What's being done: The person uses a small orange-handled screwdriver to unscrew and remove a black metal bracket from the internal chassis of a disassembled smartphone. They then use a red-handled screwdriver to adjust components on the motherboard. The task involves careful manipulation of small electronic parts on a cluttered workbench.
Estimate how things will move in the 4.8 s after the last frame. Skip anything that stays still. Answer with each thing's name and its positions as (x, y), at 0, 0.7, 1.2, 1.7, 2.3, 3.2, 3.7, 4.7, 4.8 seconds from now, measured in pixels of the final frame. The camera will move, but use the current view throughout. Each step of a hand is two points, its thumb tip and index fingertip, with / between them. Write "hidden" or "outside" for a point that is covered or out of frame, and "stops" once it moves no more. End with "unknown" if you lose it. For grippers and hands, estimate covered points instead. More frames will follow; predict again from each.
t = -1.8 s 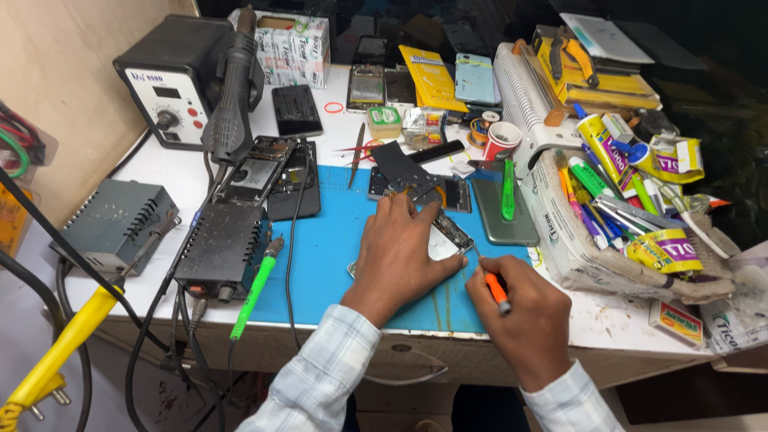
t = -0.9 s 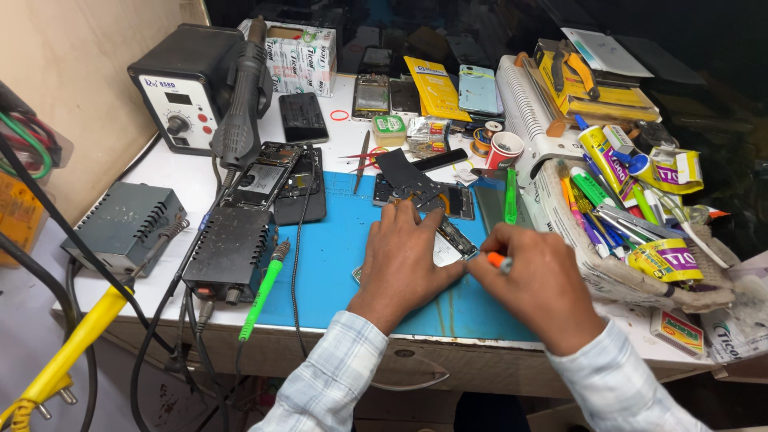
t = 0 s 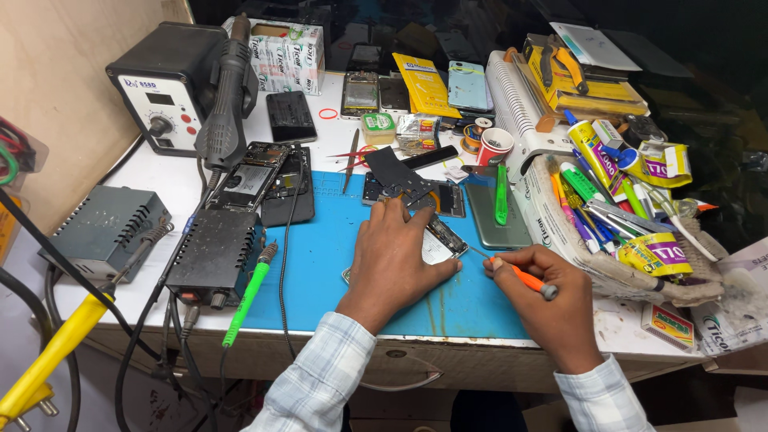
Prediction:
orange-handled screwdriver: (526, 278) (520, 274) (520, 271) (519, 273) (490, 270) (482, 220) (447, 188) (509, 257) (506, 258)
right hand: (498, 265)/(495, 258) (492, 266)/(494, 260) (497, 265)/(502, 243) (494, 264)/(488, 252) (470, 270)/(462, 251) (469, 217)/(474, 204) (437, 183)/(446, 180) (484, 248)/(479, 233) (480, 252)/(479, 235)

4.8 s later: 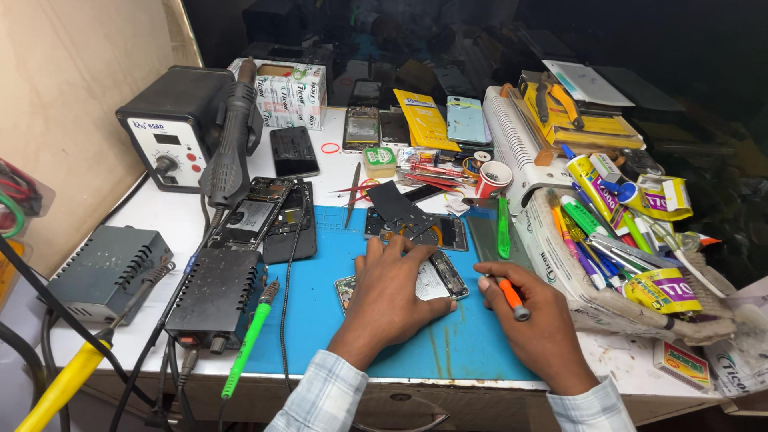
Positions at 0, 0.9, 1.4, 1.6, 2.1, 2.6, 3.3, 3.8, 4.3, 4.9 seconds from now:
orange-handled screwdriver: (509, 293) (506, 298) (486, 266) (488, 266) (496, 262) (502, 268) (511, 268) (513, 264) stops
opened smartphone chassis with white battery: (415, 283) (416, 285) (415, 284) (414, 283) (414, 283) (413, 285) (412, 283) (414, 282) (415, 282) (426, 268)
black metal bracket: (449, 275) (449, 275) (449, 268) (449, 265) (460, 259) (463, 258) (472, 254) (481, 245) (474, 244) (468, 246)
left hand: (453, 313)/(431, 251) (453, 312)/(426, 257) (451, 310)/(437, 245) (450, 311)/(437, 243) (451, 310)/(430, 247) (434, 261)/(429, 257) (420, 256)/(417, 259) (421, 255)/(418, 255) (432, 319)/(396, 259) (448, 257)/(433, 237)
right hand: (483, 288)/(481, 269) (482, 291)/(480, 276) (457, 273)/(462, 271) (457, 270)/(463, 270) (467, 263)/(473, 278) (469, 266)/(471, 275) (483, 260)/(476, 268) (488, 251)/(495, 252) (491, 250)/(502, 248) (496, 250)/(496, 248)

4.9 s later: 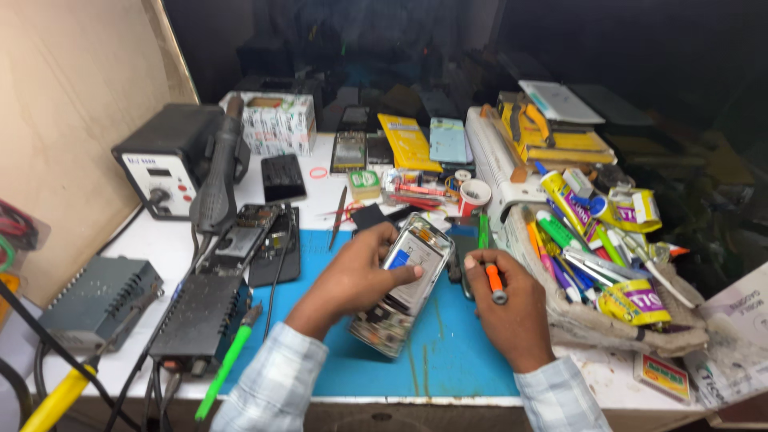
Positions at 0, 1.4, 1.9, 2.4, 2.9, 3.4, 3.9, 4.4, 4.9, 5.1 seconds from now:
orange-handled screwdriver: (493, 278) (448, 244) (495, 225) (484, 280) (486, 227) (440, 217) (414, 204) stops
red-handled screwdriver: (420, 191) (420, 191) (420, 191) (420, 191) (420, 191) (420, 191) (404, 182) (425, 150) (503, 275) (503, 275)
opened smartphone chassis with white battery: (402, 286) (406, 290) (403, 286) (374, 262) (401, 309) (400, 309) (402, 310) (404, 316) (413, 333) (413, 333)
left hand: (421, 275)/(409, 255) (411, 267)/(417, 234) (406, 261)/(408, 235) (364, 231)/(360, 215) (419, 280)/(408, 261) (418, 283)/(400, 259) (418, 278)/(392, 251) (428, 291)/(405, 253) (443, 332)/(433, 270) (444, 329)/(434, 267)
right hand: (469, 266)/(471, 264) (429, 238)/(433, 225) (468, 222)/(471, 221) (455, 280)/(445, 257) (464, 237)/(506, 205) (436, 230)/(443, 183) (411, 176)/(409, 175) (422, 166)/(430, 138) (490, 287)/(526, 253) (489, 285)/(525, 253)

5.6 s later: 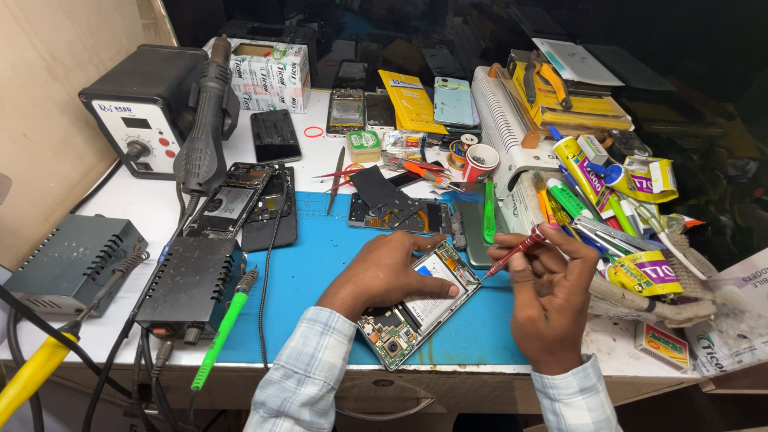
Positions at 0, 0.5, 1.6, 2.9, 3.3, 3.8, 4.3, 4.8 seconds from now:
red-handled screwdriver: (516, 251) (524, 254) (520, 259) (526, 257) (542, 265) (502, 247) (466, 209) (475, 202)
opened smartphone chassis with white battery: (419, 304) (420, 303) (420, 304) (421, 304) (423, 302) (416, 271) (407, 255) (411, 252)
left hand: (455, 301)/(441, 237) (456, 301)/(442, 238) (458, 300)/(442, 238) (455, 300)/(441, 240) (455, 291)/(442, 232) (433, 243)/(431, 189) (420, 226)/(410, 167) (414, 222)/(402, 163)
right hand: (512, 257)/(543, 230) (516, 260)/(554, 238) (511, 261)/(554, 243) (516, 262)/(558, 240) (512, 260)/(520, 229) (478, 242)/(481, 232) (455, 212)/(470, 208) (461, 206)/(468, 203)

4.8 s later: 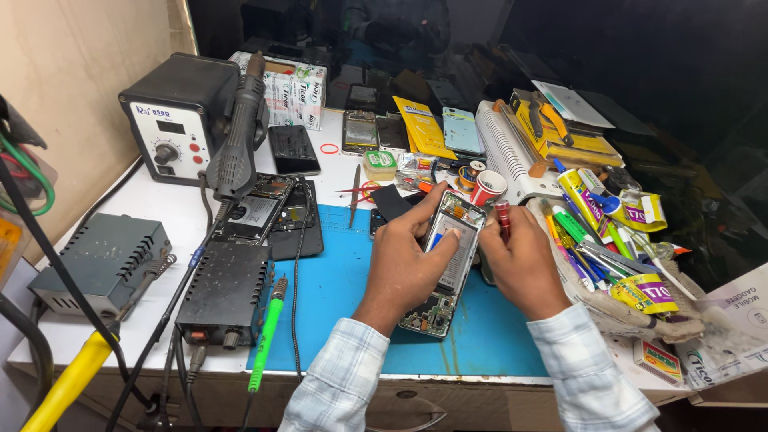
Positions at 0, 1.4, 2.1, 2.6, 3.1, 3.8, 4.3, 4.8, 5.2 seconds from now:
red-handled screwdriver: (504, 221) (533, 254) (523, 254) (514, 254) (515, 257) (518, 257) (540, 251) (544, 249) (545, 247)
opened smartphone chassis with white battery: (443, 264) (434, 292) (443, 290) (442, 290) (441, 291) (441, 292) (440, 293) (436, 295) (427, 300)
left hand: (454, 236)/(442, 182) (459, 275)/(432, 261) (460, 274)/(439, 256) (460, 274)/(439, 258) (460, 275)/(439, 259) (460, 275)/(439, 259) (458, 276)/(437, 259) (459, 263)/(481, 245) (475, 287)/(478, 284)
right hand: (488, 224)/(494, 222) (523, 251)/(561, 230) (508, 254)/(545, 237) (498, 262)/(529, 235) (525, 259)/(540, 243) (511, 260)/(540, 239) (537, 253)/(570, 231) stops

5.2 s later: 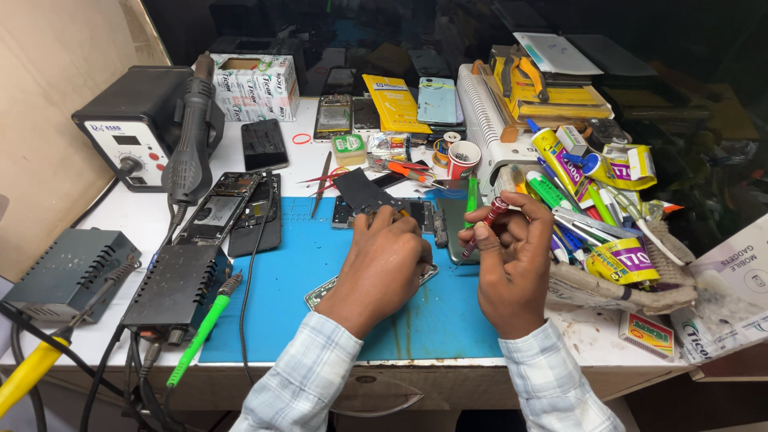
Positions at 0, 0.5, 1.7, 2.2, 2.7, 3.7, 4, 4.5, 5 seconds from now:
red-handled screwdriver: (487, 220) (489, 223) (496, 221) (496, 224) (498, 223) (433, 300) stops
opened smartphone chassis with white battery: (373, 284) (373, 287) (378, 291) (364, 267) (388, 200) (382, 222) (362, 202) (343, 179) (359, 200)
left hand: (421, 268)/(426, 264) (424, 261)/(417, 261) (381, 334)/(336, 262) (360, 321)/(343, 235) (355, 222)/(390, 173) (394, 269)/(335, 189) (352, 242)/(321, 186) (310, 159)/(315, 155) (339, 173)/(339, 167)
right hand: (479, 226)/(504, 197) (484, 226)/(505, 198) (488, 234)/(504, 199) (486, 236)/(504, 205) (489, 237)/(506, 207) (399, 238)/(426, 194) (388, 210)/(410, 176) (384, 183)/(386, 163) (377, 193)/(375, 194)

